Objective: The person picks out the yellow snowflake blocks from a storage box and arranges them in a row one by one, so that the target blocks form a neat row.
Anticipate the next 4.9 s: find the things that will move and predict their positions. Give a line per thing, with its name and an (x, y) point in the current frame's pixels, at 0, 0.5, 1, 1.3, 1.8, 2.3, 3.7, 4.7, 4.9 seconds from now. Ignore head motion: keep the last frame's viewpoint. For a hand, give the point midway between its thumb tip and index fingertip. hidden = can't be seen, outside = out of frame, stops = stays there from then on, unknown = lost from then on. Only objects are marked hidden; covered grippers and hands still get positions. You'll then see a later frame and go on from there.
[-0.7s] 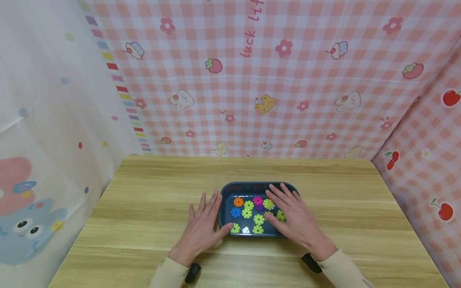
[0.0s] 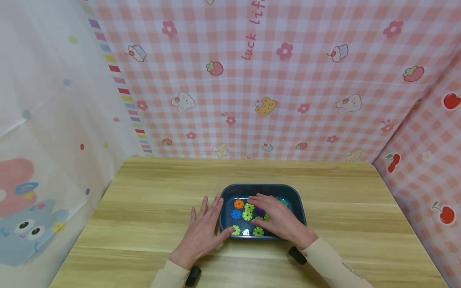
yellow snowflake block: (247, 215) (247, 215) (247, 215) (248, 217) (249, 218) (252, 216) (254, 241) (246, 264) (245, 267)
right hand: (247, 208) (243, 211) (243, 213) (243, 213) (244, 215) (246, 214) (250, 240) (242, 261) (241, 264)

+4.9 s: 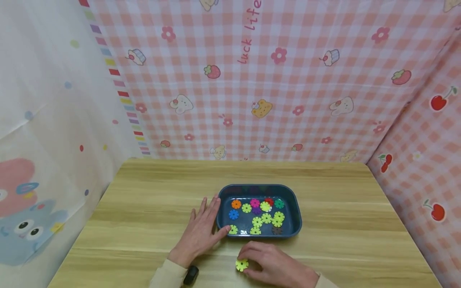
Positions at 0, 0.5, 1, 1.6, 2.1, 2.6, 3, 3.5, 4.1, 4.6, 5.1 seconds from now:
right hand: (238, 262) (237, 264) (238, 264) (241, 257) (250, 219) (248, 198) (244, 193) (242, 199) (243, 205) (243, 208) (243, 209)

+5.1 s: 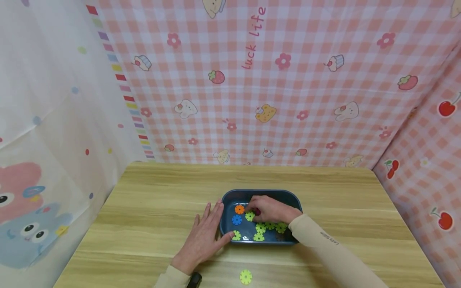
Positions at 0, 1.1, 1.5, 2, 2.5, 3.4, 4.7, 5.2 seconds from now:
yellow snowflake block: (250, 216) (250, 217) (250, 214) (253, 207) (256, 211) (261, 235) (262, 269) (261, 274)
right hand: (246, 214) (246, 214) (246, 212) (249, 206) (253, 210) (258, 232) (258, 263) (257, 268)

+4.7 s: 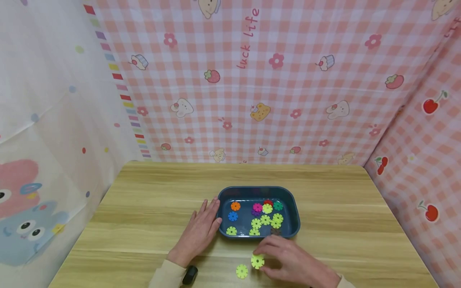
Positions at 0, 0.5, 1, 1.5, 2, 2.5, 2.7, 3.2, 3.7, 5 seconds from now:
yellow snowflake block: (257, 262) (257, 267) (255, 269) stops
right hand: (254, 257) (253, 262) (251, 265) (251, 266) (251, 266) (248, 254) (245, 245) (245, 219) (238, 213) (229, 221)

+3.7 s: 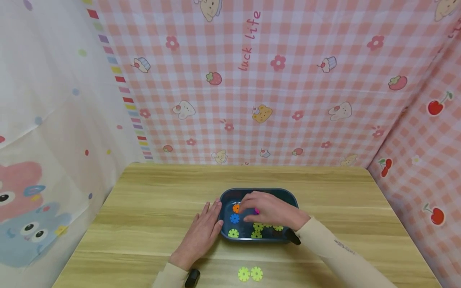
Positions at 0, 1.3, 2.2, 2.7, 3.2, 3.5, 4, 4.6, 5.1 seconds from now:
yellow snowflake block: (233, 234) (234, 233) (240, 226) (241, 224) (242, 215) (243, 211) (246, 210) (251, 215) (256, 224)
right hand: (239, 215) (231, 223) (238, 224) (239, 222) (238, 214) (240, 209) (243, 208) (248, 213) (252, 222)

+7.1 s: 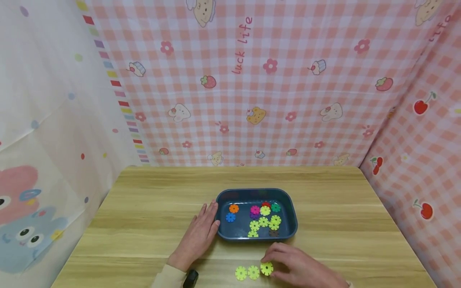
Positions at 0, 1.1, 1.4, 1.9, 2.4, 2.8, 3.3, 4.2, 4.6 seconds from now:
right hand: (262, 265) (260, 265) (260, 265) (260, 265) (264, 255) (265, 241) (278, 219) (285, 213) (285, 214)

